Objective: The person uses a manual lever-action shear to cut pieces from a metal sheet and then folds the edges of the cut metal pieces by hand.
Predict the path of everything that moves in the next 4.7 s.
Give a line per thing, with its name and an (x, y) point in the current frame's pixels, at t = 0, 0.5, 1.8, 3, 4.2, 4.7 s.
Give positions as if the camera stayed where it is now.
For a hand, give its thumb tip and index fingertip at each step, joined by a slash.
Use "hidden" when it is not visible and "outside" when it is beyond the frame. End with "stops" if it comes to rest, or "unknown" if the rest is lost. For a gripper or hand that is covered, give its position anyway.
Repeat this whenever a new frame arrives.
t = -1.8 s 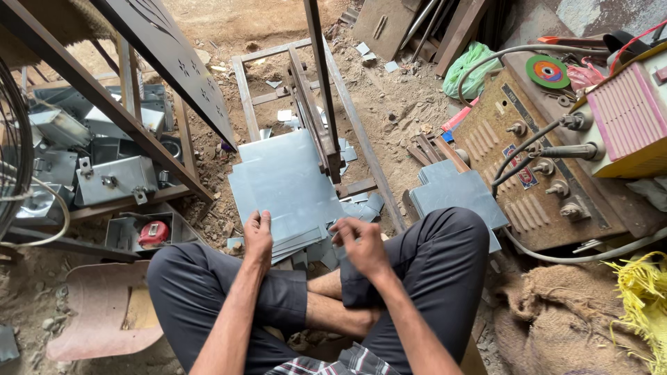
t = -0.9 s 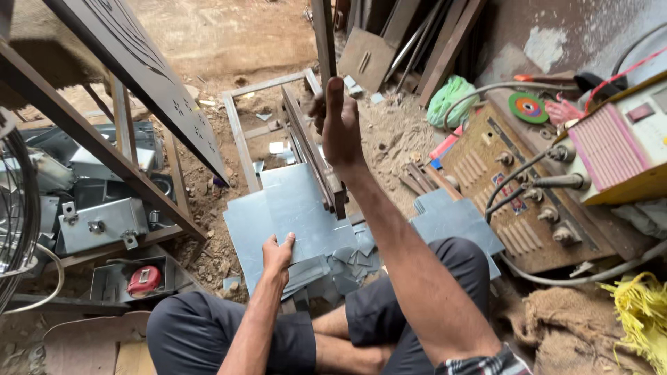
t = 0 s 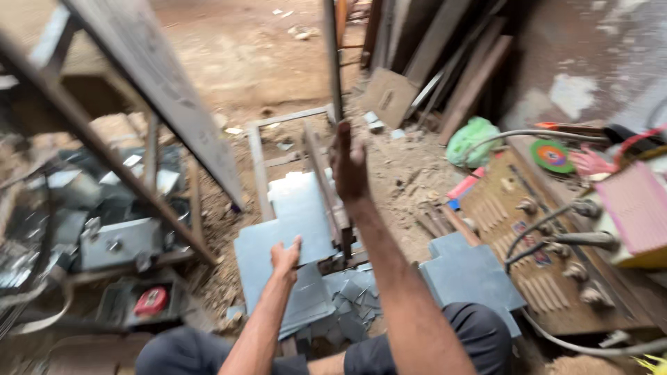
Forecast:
long steel shear lever handle: (338, 104) (329, 143) (339, 116) (357, 106) (439, 341) (390, 121)
right hand: (349, 132)/(337, 157) (343, 182)/(333, 200) (354, 150)/(324, 173) (355, 144)/(336, 174) (403, 292)/(393, 315) (377, 155)/(364, 182)

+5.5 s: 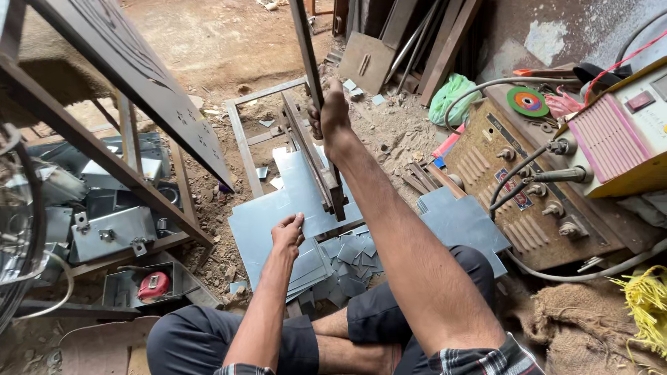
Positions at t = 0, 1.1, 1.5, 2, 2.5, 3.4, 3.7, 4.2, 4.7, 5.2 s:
notched galvanized metal sheet: (313, 193) (314, 185) (316, 185) (315, 184) (316, 186) (315, 185) (315, 184) (322, 185) (325, 177) (321, 175)
left hand: (301, 215)/(299, 216) (311, 202)/(309, 204) (309, 205)/(307, 208) (309, 205)/(309, 209) (308, 205)/(308, 209) (309, 206)/(306, 207) stops

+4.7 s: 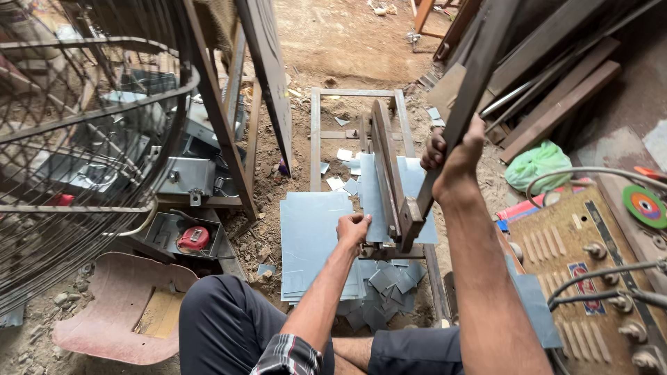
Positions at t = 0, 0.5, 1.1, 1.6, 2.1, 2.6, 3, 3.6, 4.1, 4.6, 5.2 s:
notched galvanized metal sheet: (396, 199) (393, 196) (392, 196) (396, 196) (398, 195) (398, 199) (397, 196) (397, 195) (368, 218) (347, 205) (346, 211)
long steel shear lever handle: (466, 104) (467, 108) (467, 109) (478, 96) (496, 344) (488, 353) (493, 136) (462, 105) (461, 104) (463, 95) (463, 98)
left hand: (370, 217)/(365, 218) (369, 215)/(365, 217) (368, 215)/(365, 216) (372, 214)/(364, 220) (372, 216)/(360, 219) (373, 220)/(366, 220) (372, 221)/(364, 223) (367, 225)/(358, 228) (336, 226)/(333, 231) (325, 222)/(320, 219) (327, 218)/(321, 212)
right hand: (475, 110)/(450, 141) (476, 111)/(450, 145) (474, 115)/(448, 146) (486, 110)/(457, 139) (500, 296)/(469, 320) (498, 317)/(472, 330) (502, 132)/(473, 163) (469, 103)/(455, 121) (471, 104)/(457, 119) (474, 99)/(457, 116) (473, 98)/(456, 117)

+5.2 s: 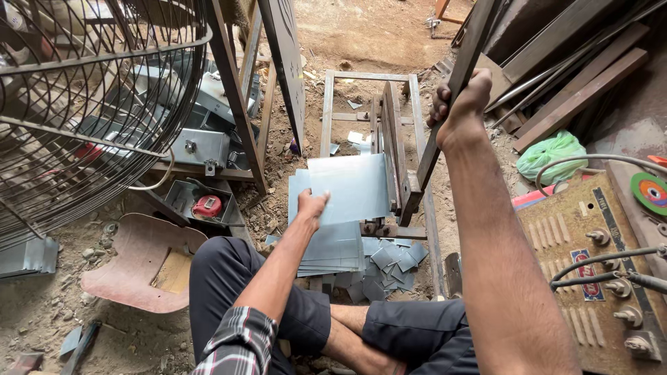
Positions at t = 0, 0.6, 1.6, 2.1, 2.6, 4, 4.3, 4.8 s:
notched galvanized metal sheet: (349, 189) (349, 158) (350, 157) (352, 153) (349, 161) (405, 167) stops
long steel shear lever handle: (463, 71) (465, 70) (463, 69) (459, 295) (483, 90) (472, 64) (471, 69) (488, 93)
left hand: (331, 193)/(326, 189) (323, 155)/(317, 155) (325, 155)/(319, 154) (325, 154)/(319, 153) (319, 164)/(317, 162) (368, 171)/(362, 166) stops
right hand: (473, 72)/(455, 90) (480, 67)/(454, 92) (478, 67)/(451, 93) (480, 280)/(457, 295) (489, 87)/(465, 112) (481, 67)/(453, 95) (480, 70)/(455, 99) (484, 97)/(468, 126)

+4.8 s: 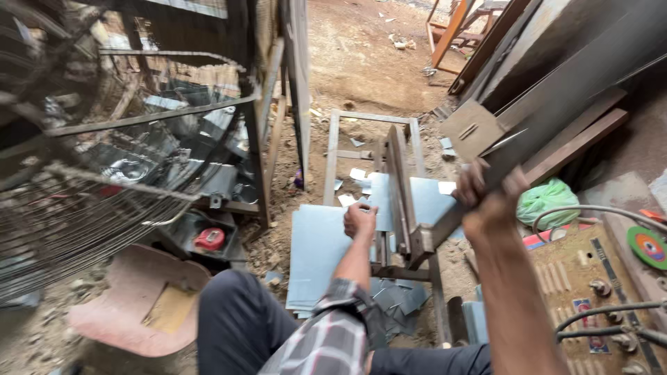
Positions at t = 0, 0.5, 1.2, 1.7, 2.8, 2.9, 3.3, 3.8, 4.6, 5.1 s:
notched galvanized metal sheet: (415, 205) (419, 200) (403, 203) (399, 203) (360, 217) (359, 216) (354, 217) (357, 211) (368, 222) (358, 217)
long steel shear lever handle: (511, 154) (512, 346) (474, 133) (485, 130) (480, 134) (480, 135) (479, 132) (489, 133) (489, 132) (490, 121)
left hand: (377, 208)/(368, 209) (377, 213)/(370, 215) (372, 218)/(367, 220) (370, 216)/(364, 219) (335, 214)/(328, 207) (336, 219)/(328, 212) (341, 240)/(327, 220) (331, 222)/(326, 212) (353, 239)/(346, 229) (342, 226)/(325, 218)
right hand: (507, 157)/(490, 183) (519, 298)/(491, 327) (499, 124)/(466, 141) (497, 128)/(483, 139) (512, 126)/(480, 141) (519, 124)/(481, 141) (520, 122)/(478, 136) (551, 131)/(481, 146) (526, 136)/(468, 151) (539, 91)/(479, 118)

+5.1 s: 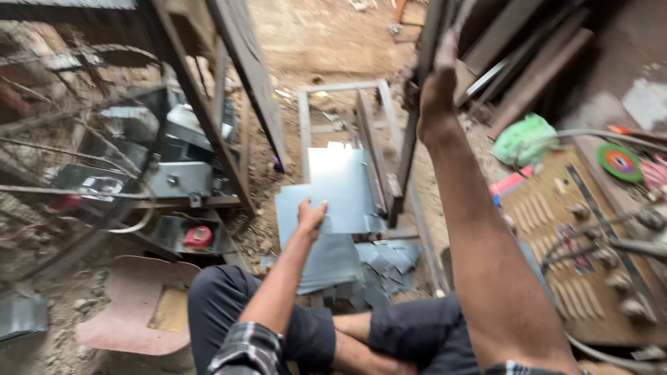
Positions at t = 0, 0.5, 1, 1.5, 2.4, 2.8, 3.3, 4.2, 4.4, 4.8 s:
notched galvanized metal sheet: (341, 190) (344, 182) (346, 181) (347, 179) (338, 179) (350, 184) (348, 179) (357, 191) (357, 190) (368, 181)
long steel shear lever handle: (423, 68) (427, 54) (426, 55) (428, 54) (467, 321) (496, 305) (497, 340) (428, 65) stops
left hand: (327, 202)/(311, 198) (333, 195)/(323, 192) (333, 192)/(321, 190) (334, 191)/(318, 187) (329, 193)/(318, 191) (332, 204)/(324, 202) (327, 198)/(322, 198) (340, 206)/(338, 205) (347, 208)/(345, 207) (355, 199)/(350, 197)
right hand: (459, 27)/(413, 67) (437, 46)/(420, 78) (440, 44)/(420, 78) (441, 44)/(422, 78) (496, 285)/(459, 290) (491, 268)/(467, 287) (496, 294)/(462, 308) (442, 50)/(430, 68) (445, 48)/(429, 69) (449, 49)/(427, 74)

